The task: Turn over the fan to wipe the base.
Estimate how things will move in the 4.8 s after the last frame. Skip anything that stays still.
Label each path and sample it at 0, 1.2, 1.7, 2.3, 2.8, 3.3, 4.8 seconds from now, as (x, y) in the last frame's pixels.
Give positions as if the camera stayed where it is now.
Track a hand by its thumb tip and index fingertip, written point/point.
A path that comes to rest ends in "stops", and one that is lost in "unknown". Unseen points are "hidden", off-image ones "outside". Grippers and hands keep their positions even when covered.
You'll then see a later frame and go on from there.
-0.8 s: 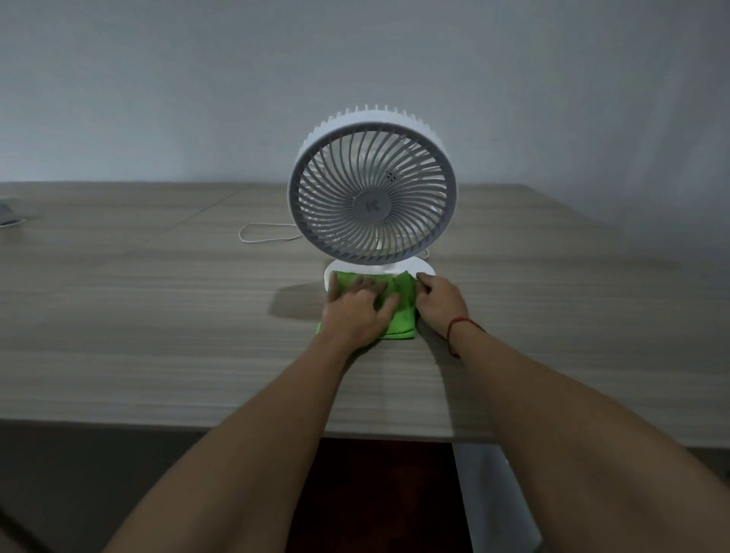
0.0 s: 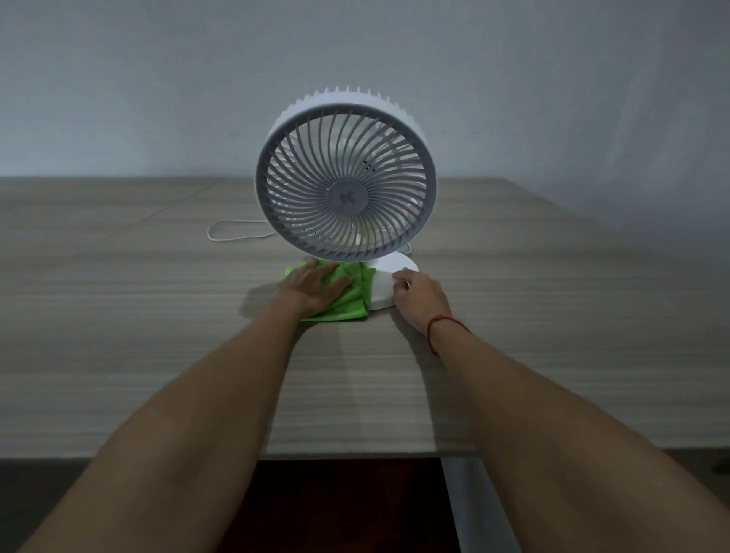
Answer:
green cleaning cloth: (336, 293) (327, 309) (293, 308) (337, 291) (327, 305) (321, 287) (345, 316)
left hand: (347, 277)/(332, 264) (352, 303)/(348, 285) (317, 295)/(308, 280) (344, 276)/(334, 276) (348, 299)/(342, 284) (331, 277)/(320, 274) (319, 288)/(301, 283)
right hand: (401, 282)/(392, 278) (391, 296)/(388, 288) (389, 295)/(391, 280) (389, 297)/(389, 291) (392, 297)/(390, 292) (391, 294)/(389, 287) (414, 291)/(411, 305)

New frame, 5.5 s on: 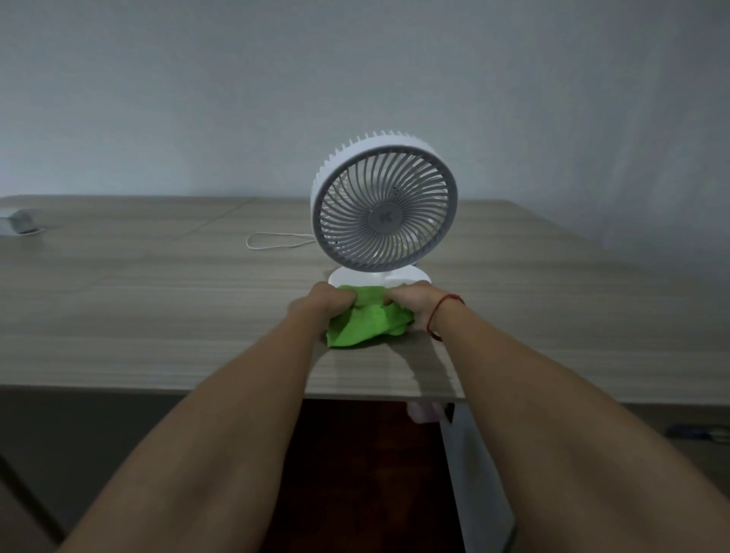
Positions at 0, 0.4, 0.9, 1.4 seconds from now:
green cleaning cloth: (367, 316) (370, 317) (346, 317) (205, 329)
left hand: (355, 297)/(336, 299) (344, 301)/(336, 287) (324, 297)/(318, 289) (186, 301)/(175, 298)
right hand: (381, 303)/(383, 301) (388, 310)/(391, 307) (356, 311)/(364, 310) (232, 311)/(245, 308)

